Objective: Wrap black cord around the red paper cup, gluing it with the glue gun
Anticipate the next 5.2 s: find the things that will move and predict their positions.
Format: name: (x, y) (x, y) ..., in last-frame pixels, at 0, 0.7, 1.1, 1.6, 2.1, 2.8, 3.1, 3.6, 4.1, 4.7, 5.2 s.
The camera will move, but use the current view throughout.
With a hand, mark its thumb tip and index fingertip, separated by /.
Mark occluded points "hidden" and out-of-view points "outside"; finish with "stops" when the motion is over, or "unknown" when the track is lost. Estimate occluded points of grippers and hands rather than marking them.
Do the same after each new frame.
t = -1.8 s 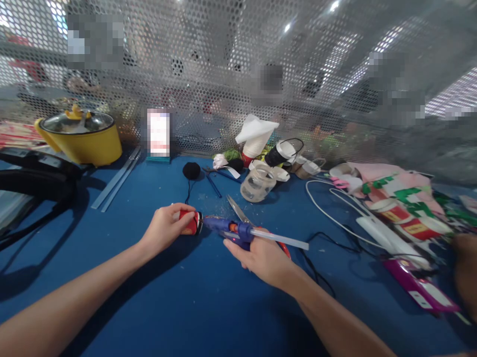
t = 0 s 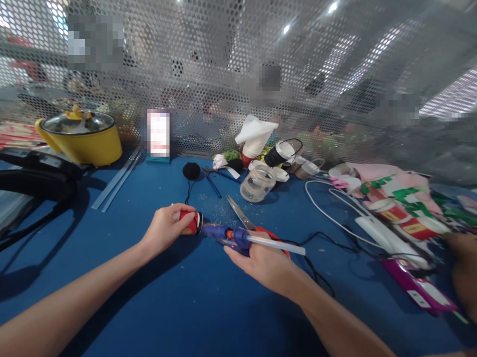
blue hot glue gun: (231, 236) (232, 224) (230, 220) (230, 223) (233, 227) (233, 232) (235, 226) (234, 221) (232, 220) (234, 231) (232, 232)
right hand: (229, 243)/(232, 249) (226, 235)/(232, 244) (225, 230)/(233, 242) (226, 234)/(236, 248) (228, 238)/(236, 250) (228, 243)/(233, 251) (229, 238)/(235, 249) (228, 232)/(232, 241) (226, 230)/(234, 241) (229, 242)/(236, 251) (229, 242)/(233, 248)

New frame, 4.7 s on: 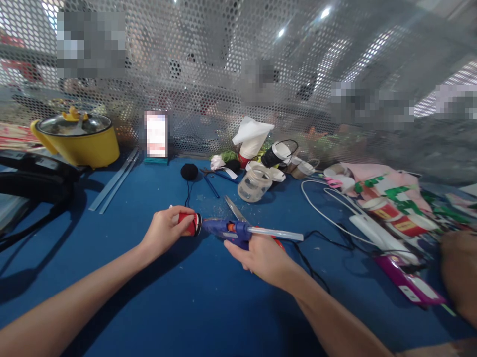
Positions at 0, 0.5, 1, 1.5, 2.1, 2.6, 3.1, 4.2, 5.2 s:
blue hot glue gun: (232, 231) (231, 232) (231, 221) (231, 227) (277, 181) (269, 176) (273, 174) stops
black cord: (187, 194) (187, 195) (187, 194) (187, 194) (186, 191) (186, 190) (189, 192) (211, 208) (208, 214)
left hand: (193, 216)/(195, 216) (193, 216)/(194, 215) (192, 220)/(195, 218) (193, 216)/(194, 215) (193, 211)/(194, 209) (192, 213)/(194, 209) (194, 218)/(198, 213) (200, 216)/(200, 214) (200, 224)/(204, 220)
right hand: (227, 242)/(234, 251) (227, 242)/(232, 248) (225, 232)/(233, 243) (226, 237)/(232, 246) (267, 193)/(268, 196) (269, 167)/(263, 180) (272, 173)/(266, 185) (210, 190)/(213, 198) (202, 199)/(206, 208)

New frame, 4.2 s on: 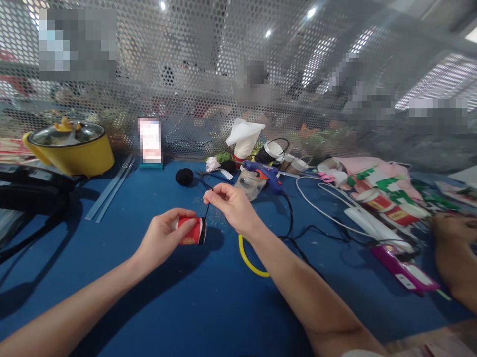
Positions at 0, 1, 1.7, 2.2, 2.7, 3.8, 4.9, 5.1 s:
red paper cup: (190, 230) (191, 230) (183, 222) (183, 224) (183, 229) (188, 226) (187, 232) (189, 232)
black cord: (206, 210) (204, 217) (194, 207) (198, 221) (198, 222) (201, 223) (182, 204) (183, 203)
left hand: (196, 219)/(196, 217) (196, 227)/(200, 223) (187, 205)/(186, 205) (192, 211)/(189, 208) (191, 208)/(190, 209) (194, 222)/(196, 211) (190, 223)/(193, 224) (192, 224)/(195, 226)
right hand: (205, 192)/(208, 201) (198, 202)/(202, 211) (205, 193)/(207, 205) (195, 213)/(201, 223) (197, 232)/(203, 233) (213, 213)/(205, 210) (216, 220)/(207, 223) (241, 198)/(238, 195)

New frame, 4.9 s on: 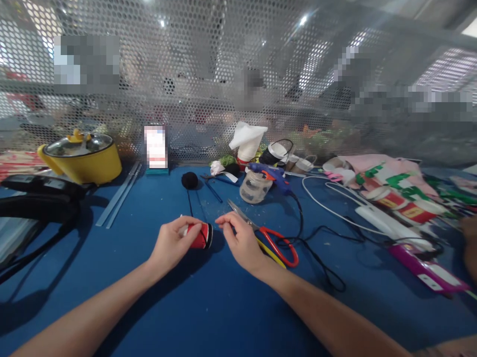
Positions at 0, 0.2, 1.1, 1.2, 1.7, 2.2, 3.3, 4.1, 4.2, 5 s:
red paper cup: (197, 235) (199, 235) (195, 224) (193, 226) stops
blue hot glue gun: (272, 175) (272, 175) (275, 167) (250, 199) (236, 225) hidden (235, 233) (236, 226) (236, 226) (236, 221)
black cord: (191, 207) (192, 206) (188, 197) stops
left hand: (200, 226)/(203, 228) (202, 227)/(205, 229) (198, 215)/(197, 218) (197, 216)/(196, 219) (197, 215)/(197, 219) (196, 214)/(196, 218) (195, 215)/(196, 218) (198, 218)/(198, 218) stops
right hand: (226, 223)/(216, 225) (250, 199)/(247, 196) (261, 186)/(260, 188) (247, 217)/(239, 212) (231, 236)/(234, 241) unknown

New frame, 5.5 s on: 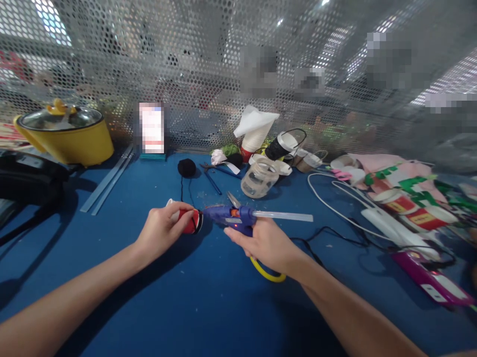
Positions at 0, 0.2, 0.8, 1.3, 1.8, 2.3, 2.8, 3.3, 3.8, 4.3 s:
blue hot glue gun: (235, 216) (233, 215) (235, 223) (233, 224) (232, 228) (233, 215) (231, 213) (235, 223) (284, 160) (275, 165)
right hand: (228, 229)/(239, 240) (228, 228)/(238, 240) (228, 233)/(226, 235) (228, 237)/(230, 240) (228, 239)/(228, 239) (226, 227)/(231, 233) (224, 225)/(233, 235) (228, 237)/(234, 244) (274, 165)/(274, 174) (284, 156)/(281, 176)

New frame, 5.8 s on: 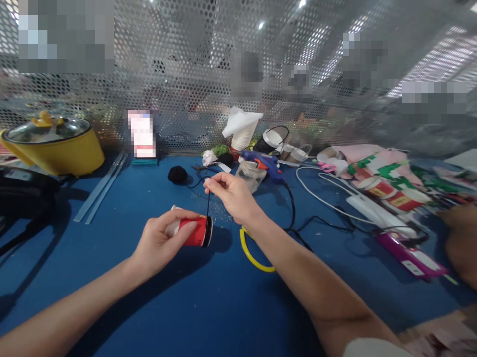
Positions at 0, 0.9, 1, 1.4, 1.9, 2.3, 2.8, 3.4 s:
red paper cup: (193, 230) (186, 223) (186, 223) (184, 223) (184, 215) (181, 221) (189, 227) (186, 225)
black cord: (208, 205) (203, 212) (202, 212) (201, 220) (201, 214) (197, 216) (186, 197) (184, 197)
left hand: (194, 221)/(199, 218) (186, 224)/(191, 218) (185, 223)/(190, 217) (183, 216)/(188, 210) (187, 220)/(189, 207) (187, 209)/(188, 197) (198, 225)/(201, 218) (192, 220)/(195, 219)
right hand: (205, 179)/(208, 187) (197, 193)/(200, 202) (196, 195)/(200, 204) (193, 203)/(197, 212) (204, 201)/(206, 214) (199, 223)/(207, 227) (206, 206)/(193, 202) (276, 149)/(278, 163)

